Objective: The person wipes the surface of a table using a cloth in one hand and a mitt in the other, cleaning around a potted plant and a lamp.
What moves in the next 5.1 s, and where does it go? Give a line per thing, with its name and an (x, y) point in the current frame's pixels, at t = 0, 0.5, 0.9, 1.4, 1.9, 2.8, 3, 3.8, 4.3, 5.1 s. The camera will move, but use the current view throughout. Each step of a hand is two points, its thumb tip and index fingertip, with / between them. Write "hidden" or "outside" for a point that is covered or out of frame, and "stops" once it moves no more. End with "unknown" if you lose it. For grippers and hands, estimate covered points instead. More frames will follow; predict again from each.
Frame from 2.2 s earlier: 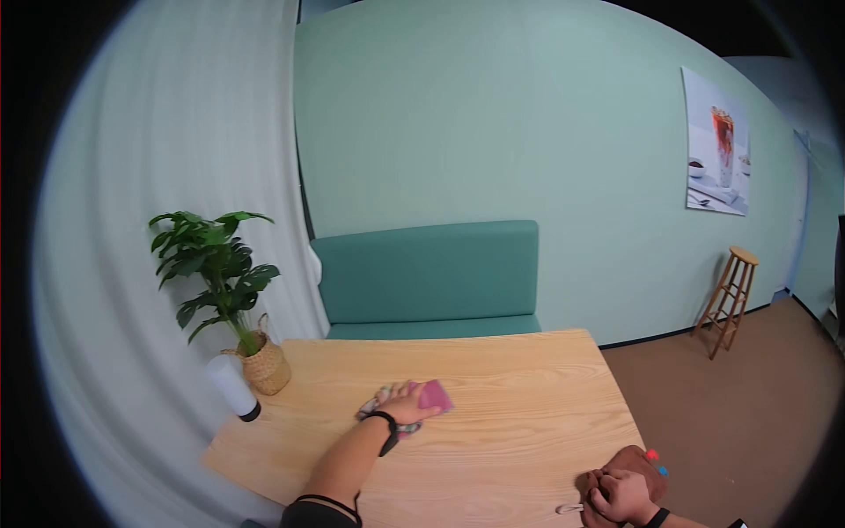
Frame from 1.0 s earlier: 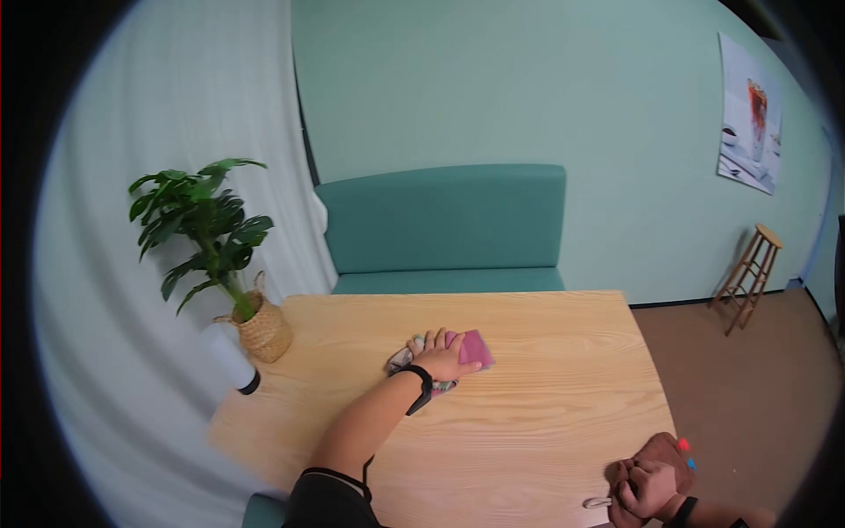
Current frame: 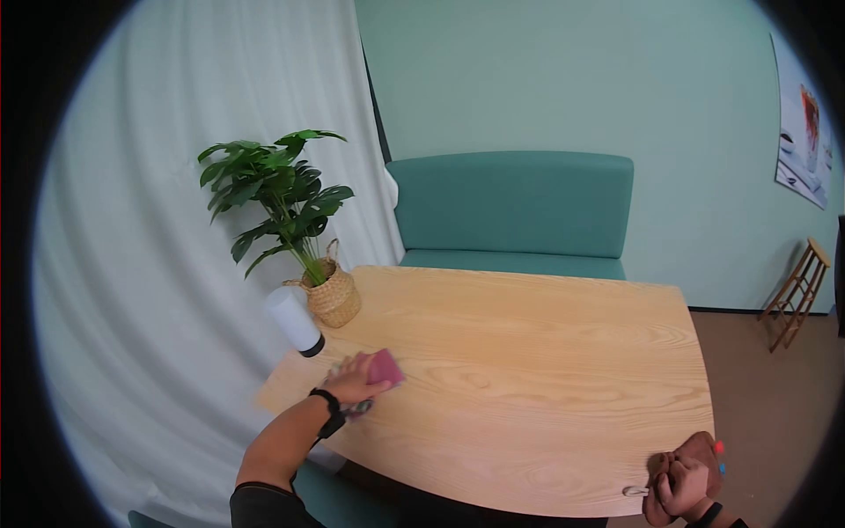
pink and patterned cloth: (378, 374) (395, 401) (468, 334) (635, 299) (611, 330) (394, 383) (348, 389) (592, 360) (405, 332) (402, 335)
left hand: (391, 387)/(373, 354) (407, 421)/(393, 378) (480, 349)/(462, 316) (647, 313)/(629, 283) (622, 350)/(608, 313) unknown
right hand: (661, 479)/(670, 478) (661, 479)/(671, 479) (660, 480)/(669, 477) (660, 478)/(670, 478) (660, 479)/(671, 480) (672, 465)/(677, 468) stops

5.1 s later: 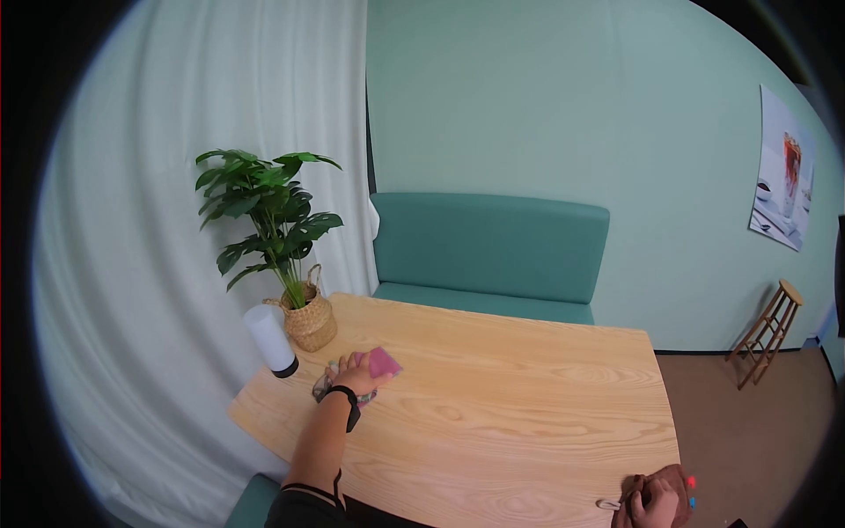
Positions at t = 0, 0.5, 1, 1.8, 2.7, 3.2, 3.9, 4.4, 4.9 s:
pink and patterned cloth: (376, 366) (377, 373) (462, 374) (594, 363) (294, 409) (342, 422) (501, 379) (449, 360) (443, 353)
brown cleaning mitt: (655, 494) (655, 494) (654, 493) (660, 486) (654, 500) (654, 499) (662, 500) (656, 494) (636, 379)
right hand: (638, 489)/(644, 490) (638, 490)/(644, 489) (638, 489)/(644, 490) (640, 488)/(645, 485) (638, 494)/(647, 492) (638, 494)/(649, 494) (637, 495)/(647, 486) (634, 488)/(642, 486) (628, 365)/(631, 365)

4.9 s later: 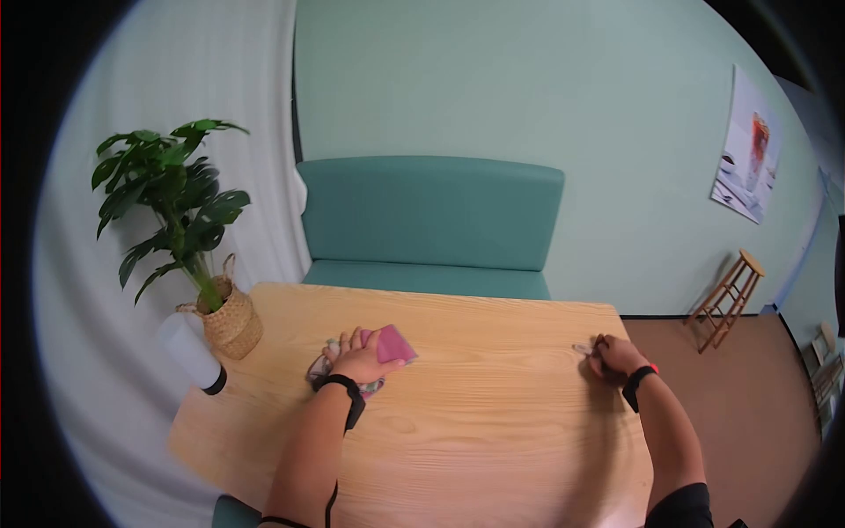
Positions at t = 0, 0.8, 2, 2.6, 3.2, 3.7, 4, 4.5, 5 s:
pink and patterned cloth: (384, 348) (384, 347) (412, 334) (530, 372) (225, 433) (218, 417) stops
brown cleaning mitt: (607, 359) (511, 401) (659, 498) (658, 500) (650, 499) stops
left hand: (404, 366)/(379, 329) (405, 367)/(379, 328) (433, 349)/(403, 317) (546, 393)/(529, 348) (242, 445)/(219, 410) (232, 429)/(207, 401) (222, 426)/(205, 405) stops
right hand: (599, 344)/(601, 343) (474, 407)/(480, 399) (631, 510)/(638, 504) stops

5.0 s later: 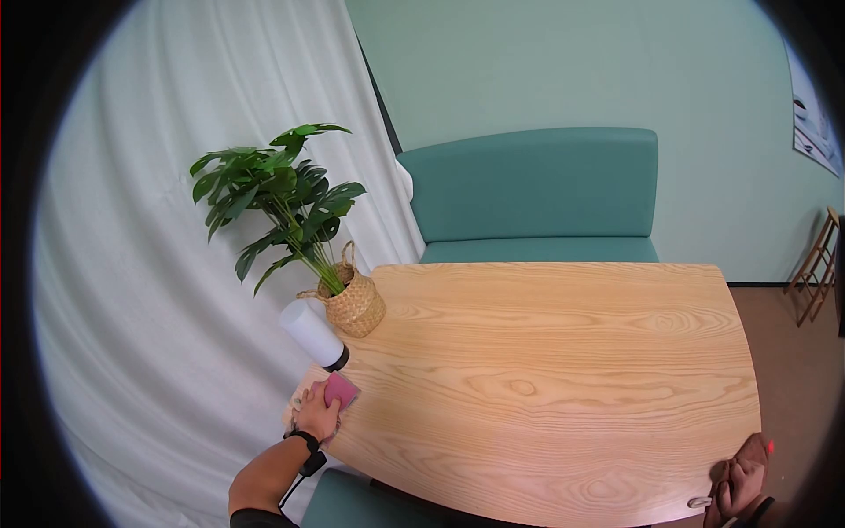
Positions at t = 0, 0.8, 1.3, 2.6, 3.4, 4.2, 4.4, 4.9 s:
pink and patterned cloth: (335, 393) (336, 394) (437, 398) (527, 395) (478, 386) (504, 408) (394, 415) (360, 403)
brown cleaning mitt: (739, 477) (739, 476) (738, 479) (743, 481) (742, 479) (743, 478) (741, 478) (740, 447)
left hand: (338, 401)/(325, 382) (339, 401)/(323, 383) (439, 414)/(426, 376) (533, 418)/(529, 369) (487, 409)/(478, 362) (511, 436)/(506, 385) (405, 434)/(386, 394) (376, 422)/(344, 389)
right hand: (723, 488)/(731, 476) (724, 481)/(728, 479) (717, 492)/(726, 482) (722, 486)/(732, 480) (722, 490)/(730, 480) (719, 490)/(728, 481) (718, 490)/(728, 482) (726, 437)/(734, 436)

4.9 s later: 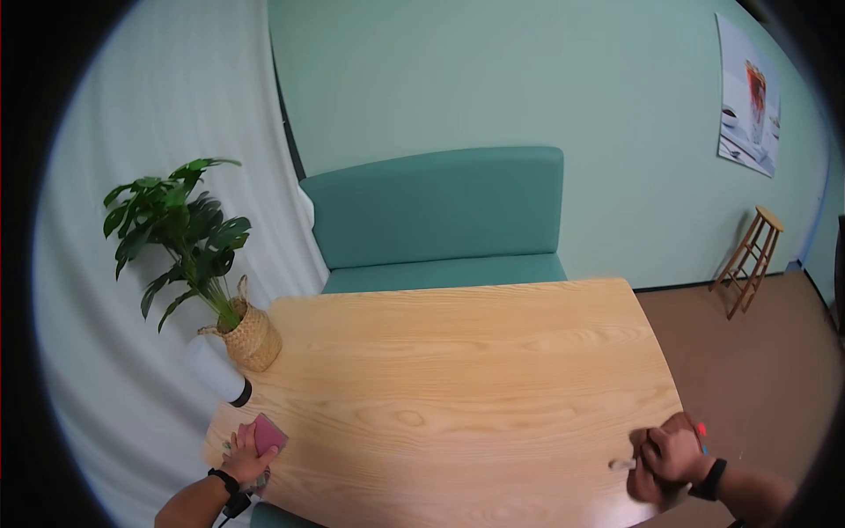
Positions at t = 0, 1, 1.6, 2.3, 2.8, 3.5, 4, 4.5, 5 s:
pink and patterned cloth: (265, 437) (262, 441) (262, 442) hidden hidden hidden (271, 448) (453, 387) (397, 395)
brown cleaning mitt: (664, 457) (354, 374) (521, 476) (626, 489) (628, 487) (629, 482) (632, 491) (647, 476) (660, 463)
left hand: (281, 455)/(250, 423) (285, 472)/(253, 424) (284, 477)/(253, 423) unknown
right hand: (645, 450)/(656, 446) (324, 384)/(322, 381) (489, 523)/(495, 506) (610, 487)/(610, 480) (614, 472)/(616, 473) (697, 450)/(681, 462) (603, 506)/(619, 497) (601, 503)/(617, 501) (616, 494)/(631, 493)

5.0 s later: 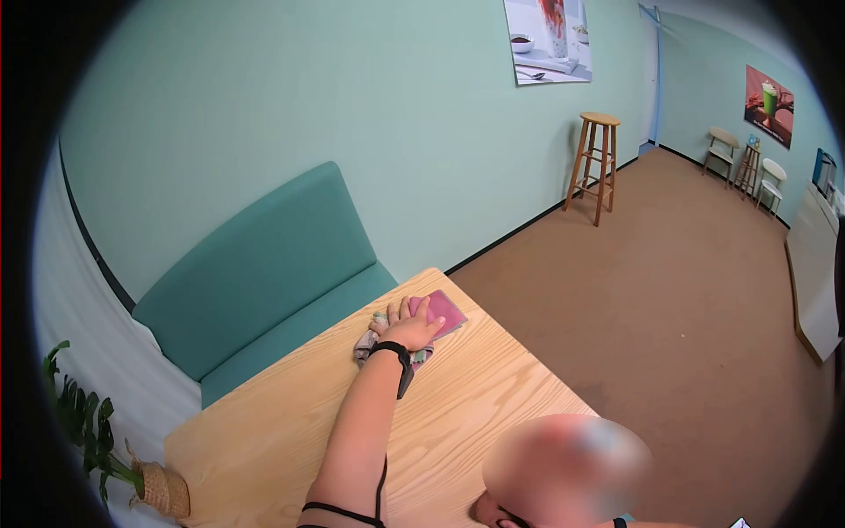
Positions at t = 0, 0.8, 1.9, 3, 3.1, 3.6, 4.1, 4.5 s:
pink and patterned cloth: (275, 492) (236, 519) (303, 484) outside outside outside (311, 441) hidden
brown cleaning mitt: (548, 469) (551, 489) (539, 491) (544, 491) (544, 490) (542, 488) (549, 486) (555, 474)
right hand: (508, 522)/(527, 514) (508, 526)/(524, 515) (507, 523)/(524, 511) (510, 524)/(527, 511) (511, 523)/(530, 511) (510, 524)/(526, 511) outside/(517, 507) (547, 511)/(539, 472)

